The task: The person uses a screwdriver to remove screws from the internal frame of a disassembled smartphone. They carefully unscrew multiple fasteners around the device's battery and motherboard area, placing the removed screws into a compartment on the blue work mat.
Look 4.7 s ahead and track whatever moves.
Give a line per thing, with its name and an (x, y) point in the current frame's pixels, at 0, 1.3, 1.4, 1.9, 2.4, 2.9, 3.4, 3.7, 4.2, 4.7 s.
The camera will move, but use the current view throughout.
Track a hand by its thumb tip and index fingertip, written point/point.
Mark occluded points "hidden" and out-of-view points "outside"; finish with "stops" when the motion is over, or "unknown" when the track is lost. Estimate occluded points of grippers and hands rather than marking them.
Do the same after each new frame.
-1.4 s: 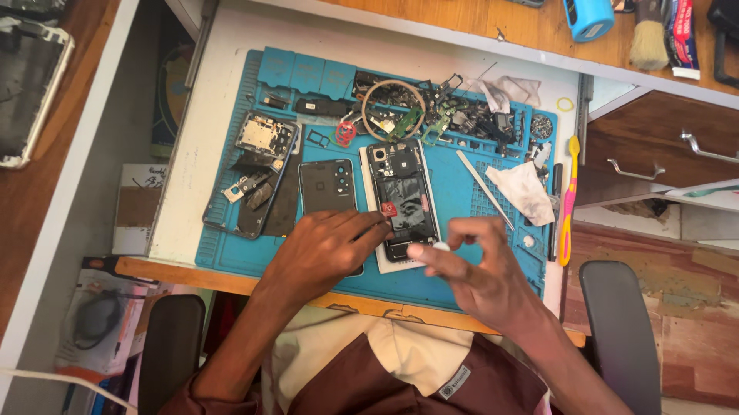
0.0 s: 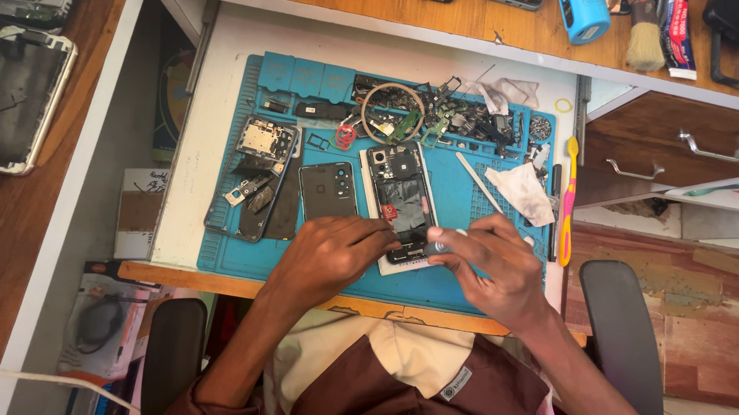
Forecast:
silver precision screwdriver: (436, 247) (459, 229) (459, 229) (457, 236) (462, 226) (455, 220) (452, 221) (451, 221) (426, 238) (421, 241)
left hand: (389, 251)/(386, 240) (395, 258)/(402, 247) (393, 256)/(402, 247) (383, 253)/(400, 245) (380, 246)/(395, 237) (368, 247)/(386, 236) (377, 250)/(386, 240) (383, 251)/(388, 244) (387, 255)/(383, 247) (379, 249)/(384, 244)
right hand: (445, 249)/(435, 225) (448, 242)/(489, 182) (447, 243)/(490, 183) (446, 251)/(488, 194) (451, 241)/(494, 182) (444, 231)/(478, 176) (441, 232)/(473, 176) (440, 231)/(473, 175) (436, 245)/(423, 215) (418, 257)/(412, 221)

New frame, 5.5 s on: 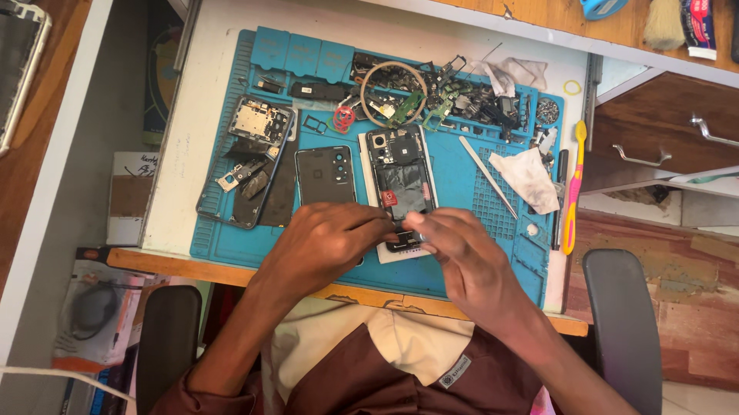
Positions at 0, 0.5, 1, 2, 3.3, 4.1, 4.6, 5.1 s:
silver precision screwdriver: (420, 235) (462, 213) (458, 219) (460, 212) (433, 234) (427, 237) (428, 239) (426, 243)
left hand: (377, 241)/(387, 230) (396, 246)/(389, 238) (399, 251)/(390, 239) (371, 229)/(377, 219) (355, 214)/(363, 204) (328, 196)/(340, 191) (263, 147)/(272, 138) (358, 234)/(364, 226)
right hand: (434, 247)/(415, 215) (451, 225)/(493, 170) (446, 232)/(491, 173) (445, 222)/(480, 166) (438, 243)/(435, 203) (447, 241)/(423, 211) (433, 253)/(425, 213) (454, 252)/(422, 224)

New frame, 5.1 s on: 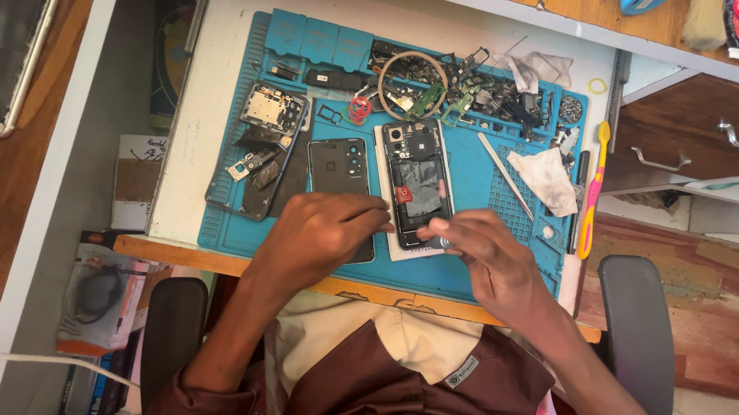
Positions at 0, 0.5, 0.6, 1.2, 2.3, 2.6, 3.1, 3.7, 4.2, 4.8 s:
silver precision screwdriver: (442, 241) (438, 243) (454, 231) (471, 221) (434, 242) (419, 246) (421, 245) (423, 244) (412, 235) (436, 232)
left hand: (372, 228)/(379, 221) (399, 233)/(397, 223) (400, 233)/(399, 225) (410, 245)/(409, 235) (366, 198)/(367, 185) (375, 208)/(373, 197) (379, 213)/(378, 203) (379, 223)/(382, 209) (372, 233)/(388, 216) (373, 241)/(391, 216)
right hand: (469, 251)/(442, 222) (453, 250)/(437, 219) (444, 243)/(463, 194) (463, 234)/(509, 174) (435, 249)/(447, 210) (438, 259)/(420, 235) (428, 260)/(412, 246) (428, 259)/(419, 239) (438, 254)/(419, 237) (427, 258)/(422, 237)

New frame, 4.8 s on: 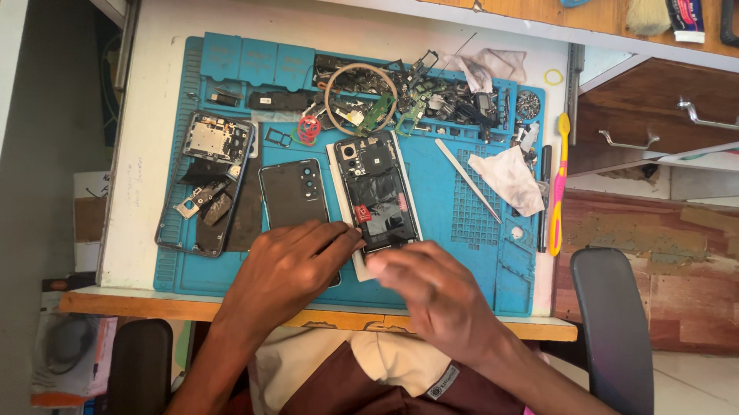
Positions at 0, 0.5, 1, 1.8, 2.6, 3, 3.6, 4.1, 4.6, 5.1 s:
silver precision screwdriver: (397, 251) (417, 246) (424, 251) (553, 193) (653, 185) (554, 200) (590, 118) (572, 120) (562, 116) (554, 105)
crumpled white tissue: (509, 179) (509, 179) (509, 179) (498, 172) (598, 158) (507, 188) (513, 201) stops
left hand: (337, 265)/(352, 238) (375, 283)/(369, 249) (364, 281)/(376, 274) (377, 276)/(371, 268) (359, 253)/(366, 236) (355, 251)/(367, 232) (348, 240)/(355, 223) (349, 238)/(357, 218) (352, 242)/(360, 224) (352, 245)/(361, 226)
right hand: (393, 277)/(376, 264) (409, 263)/(440, 200) (421, 266)/(456, 193) (504, 187)/(527, 164) (616, 162)/(625, 170) (523, 201)/(523, 186) (563, 111)/(566, 106) (548, 110)/(549, 98) (538, 107)/(540, 97) (538, 103)/(538, 94)

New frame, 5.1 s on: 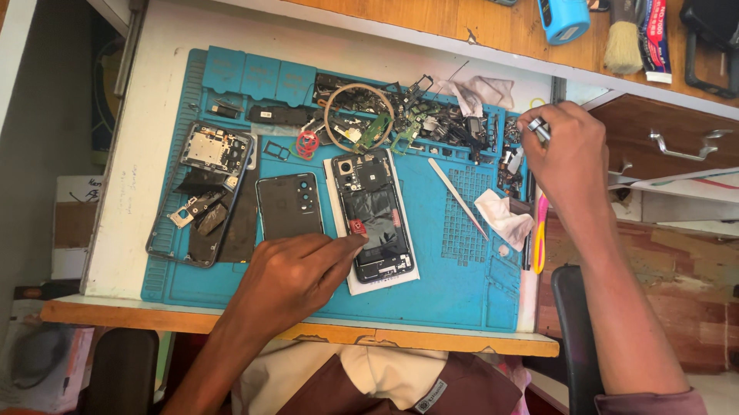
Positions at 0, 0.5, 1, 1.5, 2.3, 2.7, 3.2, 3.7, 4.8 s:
silver precision screwdriver: (540, 130) (537, 130) (529, 127) (539, 125) (533, 127) (528, 127) (559, 132) (438, 226) (433, 223)
left hand: (349, 258)/(359, 241) (349, 260)/(358, 242) (351, 260)/(357, 243) (351, 258)/(358, 243) (351, 260)/(358, 244) (351, 260)/(357, 243) (350, 261)/(357, 244) (364, 262)/(359, 238) (347, 245)/(368, 247)
right hand: (526, 128)/(526, 119) (528, 129)/(521, 118) (534, 135)/(522, 119) (528, 127)/(526, 120) (532, 134)/(523, 121) (523, 135)/(523, 123) (536, 117)/(547, 124) (423, 223)/(412, 228) (444, 217)/(445, 169)

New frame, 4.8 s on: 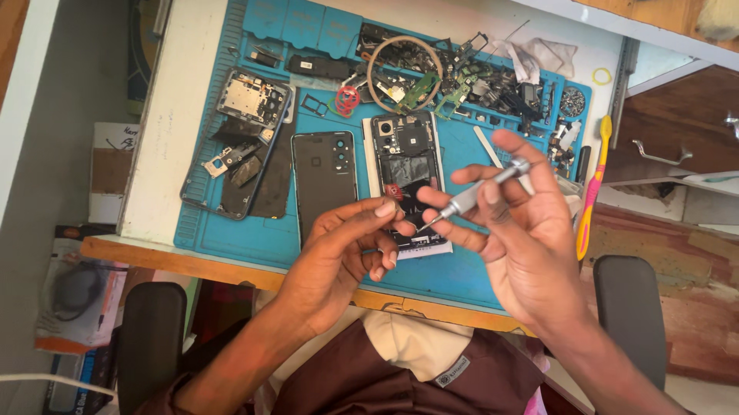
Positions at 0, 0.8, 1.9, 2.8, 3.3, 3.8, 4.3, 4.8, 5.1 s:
silver precision screwdriver: (476, 194) (488, 198) (496, 197) (433, 215) (408, 231) (407, 232) (397, 232) hidden hidden
left hand: (381, 209)/(401, 215) (394, 224)/(412, 228) (361, 193)/(385, 198) (326, 167)/(339, 175) (325, 166)/(336, 174) (324, 164)/(335, 173) (385, 246)/(382, 218) (370, 238)/(378, 218) (356, 216)/(359, 200)
right hand: (491, 188)/(494, 137) (487, 196)/(519, 145) (481, 211)/(548, 141) (425, 223)/(439, 170) (438, 232)/(396, 223) (424, 235)/(390, 217) (422, 233)/(387, 214) (416, 244)/(374, 234) (424, 240)/(382, 224)

